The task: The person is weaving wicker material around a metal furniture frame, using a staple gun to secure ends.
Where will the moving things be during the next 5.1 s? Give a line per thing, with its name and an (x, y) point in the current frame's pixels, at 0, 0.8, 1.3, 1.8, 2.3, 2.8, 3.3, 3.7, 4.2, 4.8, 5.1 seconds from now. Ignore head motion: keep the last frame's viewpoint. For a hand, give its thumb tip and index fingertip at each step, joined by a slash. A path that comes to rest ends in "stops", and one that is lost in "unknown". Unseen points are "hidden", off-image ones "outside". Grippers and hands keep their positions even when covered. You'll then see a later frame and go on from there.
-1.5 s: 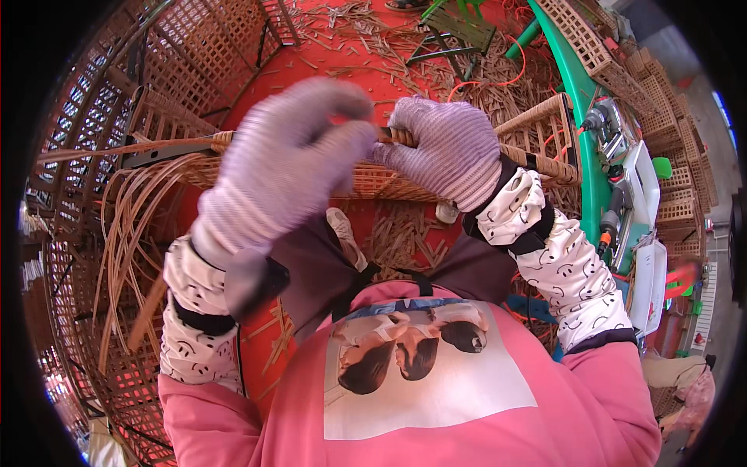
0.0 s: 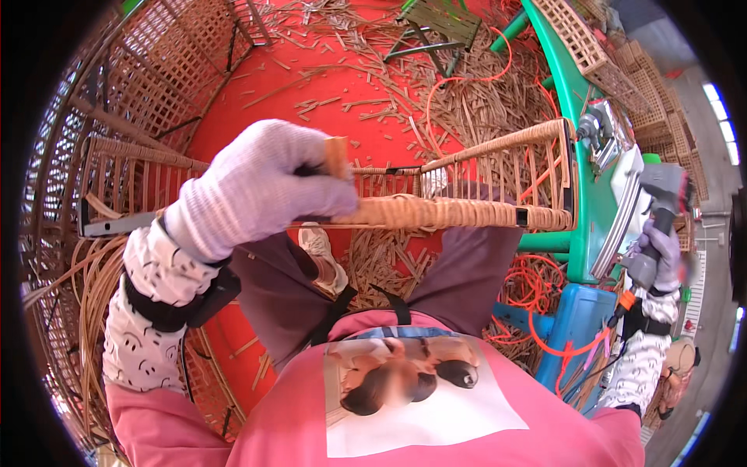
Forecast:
wicker-woven metal frame: (364, 204) (307, 241) (310, 241) (373, 224) (379, 208) (380, 219) (341, 229) (299, 235) (269, 224) (301, 166) (327, 189)
gray and red pneumatic staple gun: (654, 216) (531, 267) (395, 337) (672, 250) (610, 221) stops
pink-handled snips: hidden hidden hidden (606, 361) (593, 347) (587, 341) (630, 259) (400, 205) (551, 187) (582, 278) (588, 311)
tan wicker strip: (337, 161) (369, 152) (369, 151) (335, 208) (312, 232) (294, 251) (326, 179) (329, 177) hidden hidden hidden
left hand: (334, 205)/(328, 203) (373, 191)/(350, 194) (373, 186)/(349, 189) (324, 165)/(345, 188) (316, 172)/(306, 155) (316, 215)/(316, 166) (325, 188)/(329, 180) (323, 185)/(333, 183) (175, 95)/(207, 65) (215, 162)/(199, 151) (346, 149)/(348, 141)
right hand: (651, 233)/(647, 220) (550, 310)/(540, 294) (503, 334)/(508, 305) (663, 258)/(655, 246) (613, 227)/(617, 228) (583, 351)/(601, 335) (619, 270)/(626, 250) (450, 218)/(435, 159) (558, 161)/(545, 143) (604, 260)/(622, 249) (455, 205)/(472, 141)

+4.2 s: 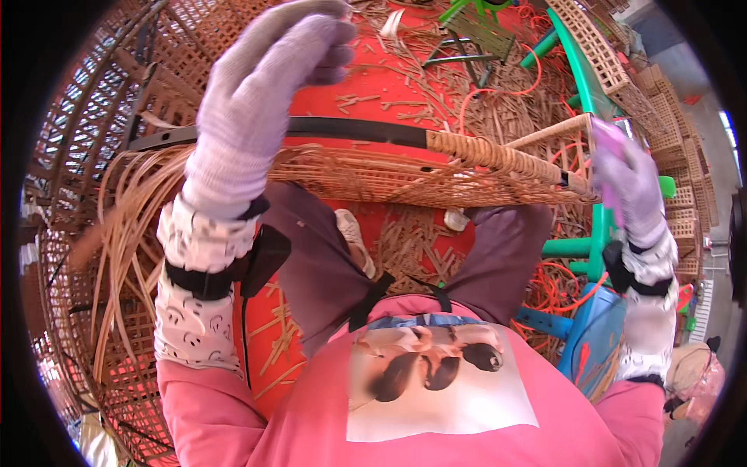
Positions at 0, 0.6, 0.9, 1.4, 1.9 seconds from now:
wicker-woven metal frame: (364, 167) (377, 132) (417, 149) (407, 140) (407, 140)
pink-handled snips: (609, 163) (628, 247) (631, 281) (630, 325) (630, 325)
tan wicker strip: hidden hidden hidden (475, 75) (484, 89)
left hand: (306, 14)/(330, 6) (289, 113)/(273, 100) (451, 110)/(449, 106) (420, 85)/(398, 45) (452, 85)/(398, 63)
right hand: (604, 155)/(591, 141) (626, 266)/(642, 257) (526, 181)/(546, 126) (523, 35)/(499, 49) (545, 41)/(547, 55)

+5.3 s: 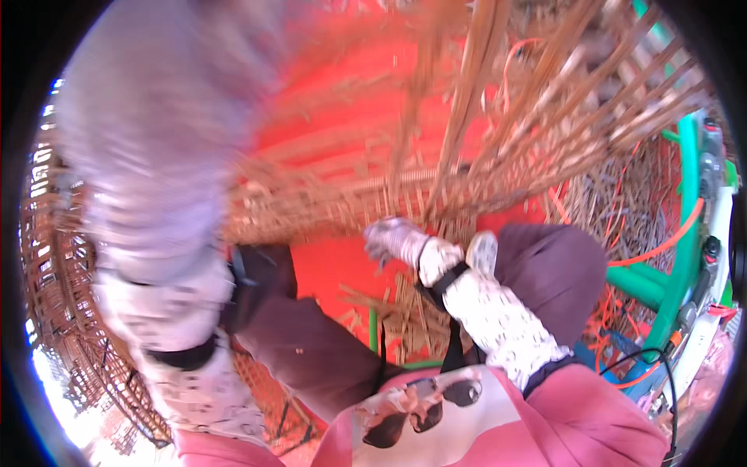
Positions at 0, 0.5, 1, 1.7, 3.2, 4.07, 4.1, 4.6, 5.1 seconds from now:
wicker-woven metal frame: hidden (414, 370) (261, 372) (280, 407) (327, 387) (379, 443) (378, 447) (422, 427) (335, 415)
tan wicker strip: hidden hidden outside hidden (480, 404) (453, 425) (452, 397) (436, 426) (424, 447)

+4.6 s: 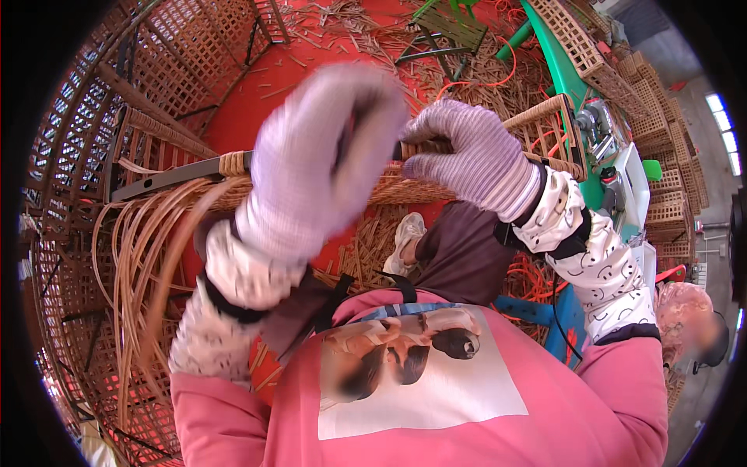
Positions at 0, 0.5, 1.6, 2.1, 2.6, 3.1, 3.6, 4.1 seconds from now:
wicker-woven metal frame: (391, 184) (331, 183) (314, 184) (287, 184) (343, 191) (373, 179) (379, 183) (382, 194)
tan wicker strip: (400, 157) (396, 186) (357, 141) (396, 165) (383, 126) (372, 127) (375, 130) (385, 145)
left hand: (392, 115)/(384, 91) (429, 205)/(415, 200) (388, 208)/(372, 167) (387, 180)/(393, 207) (387, 157)/(381, 152) (386, 157)/(376, 161) (386, 161)/(378, 164) (393, 174)/(389, 175)
right hand: (406, 171)/(405, 137) (408, 174)/(403, 142) (389, 171)/(390, 143) (385, 182)/(393, 147) (381, 183)/(394, 144) (433, 233)/(431, 196) (442, 183)/(446, 161) (421, 193)/(424, 182)

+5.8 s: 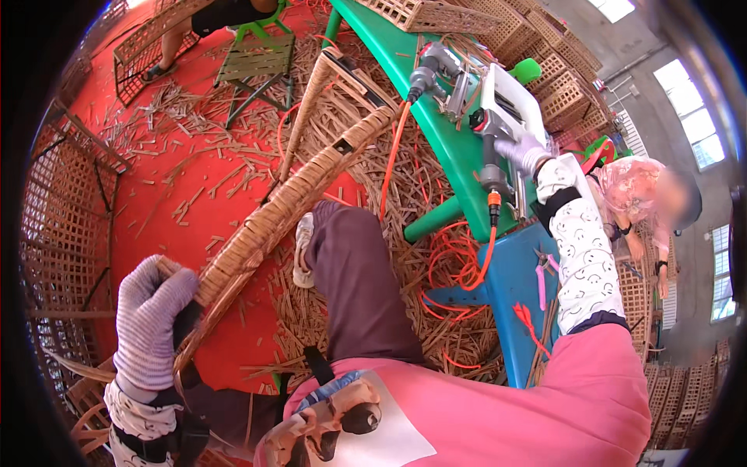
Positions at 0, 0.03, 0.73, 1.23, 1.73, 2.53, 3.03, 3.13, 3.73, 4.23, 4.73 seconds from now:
wicker-woven metal frame: (228, 280) (232, 285) (225, 307) (238, 276) (232, 261) (222, 275) (260, 281) (257, 287) (204, 341) (201, 352) (233, 315)
gray and red pneumatic staple gun: (497, 152) (494, 155) (232, 367) outside outside (483, 144) (489, 159) stops
pink-handled snips: (544, 274) (544, 274) (544, 274) (544, 274) (544, 274) (544, 274) (544, 274) (541, 276) (367, 225) (196, 360) (471, 223)
tan wicker strip: (167, 269) (174, 277) (194, 270) (213, 261) (213, 256) (192, 276) (180, 318) (176, 323) (188, 314) (190, 313) hidden
left hand: (193, 277)/(194, 289) (194, 278)/(195, 290) (218, 279)/(218, 289) (234, 276)/(230, 287) (234, 271)/(233, 282) (208, 314)/(200, 259) (161, 313)/(179, 258) (163, 315)/(181, 264) (182, 326)/(189, 309) (184, 326)/(192, 314) (234, 330)/(221, 293)
right hand: (493, 141)/(507, 141) (489, 148)/(508, 146) (515, 205)/(489, 152) (431, 326)/(375, 278) (375, 362)/(330, 305) (484, 155)/(491, 144) (543, 275)/(560, 252) (540, 292)/(559, 257) (426, 210)/(407, 166) (271, 304)/(248, 261) (471, 217)/(478, 164)

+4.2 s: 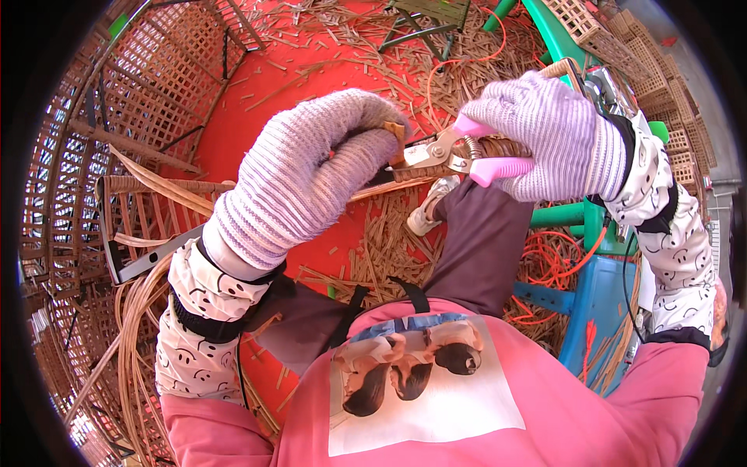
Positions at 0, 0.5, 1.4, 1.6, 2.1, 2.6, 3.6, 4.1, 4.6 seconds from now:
wicker-woven metal frame: (373, 184) (427, 169) (434, 179) (439, 183) (310, 186) (323, 173) (347, 181) (369, 193) (388, 201)
pink-handled snips: (461, 152) (631, 208) (632, 300) (630, 316) hidden hidden hidden hidden hidden
tan wicker strip: hidden hidden hidden hidden (134, 130) (282, 104) (415, 84) (473, 112) (493, 100)
left hand: (381, 143)/(392, 139) (414, 185)/(432, 140) (422, 183)/(432, 159) (428, 192)/(441, 167) (230, 198)/(211, 156) (280, 90)/(274, 60) (172, 149)/(234, 212) (392, 209)/(341, 167) (426, 213)/(361, 178)
right hand: (478, 177)/(471, 129) (609, 214)/(626, 177) (614, 276)/(630, 267) (519, 244)/(520, 226) (422, 139)/(424, 96) (397, 122)/(398, 78) (405, 60)/(385, 82) (507, 48)/(436, 96) (572, 111)/(595, 229)

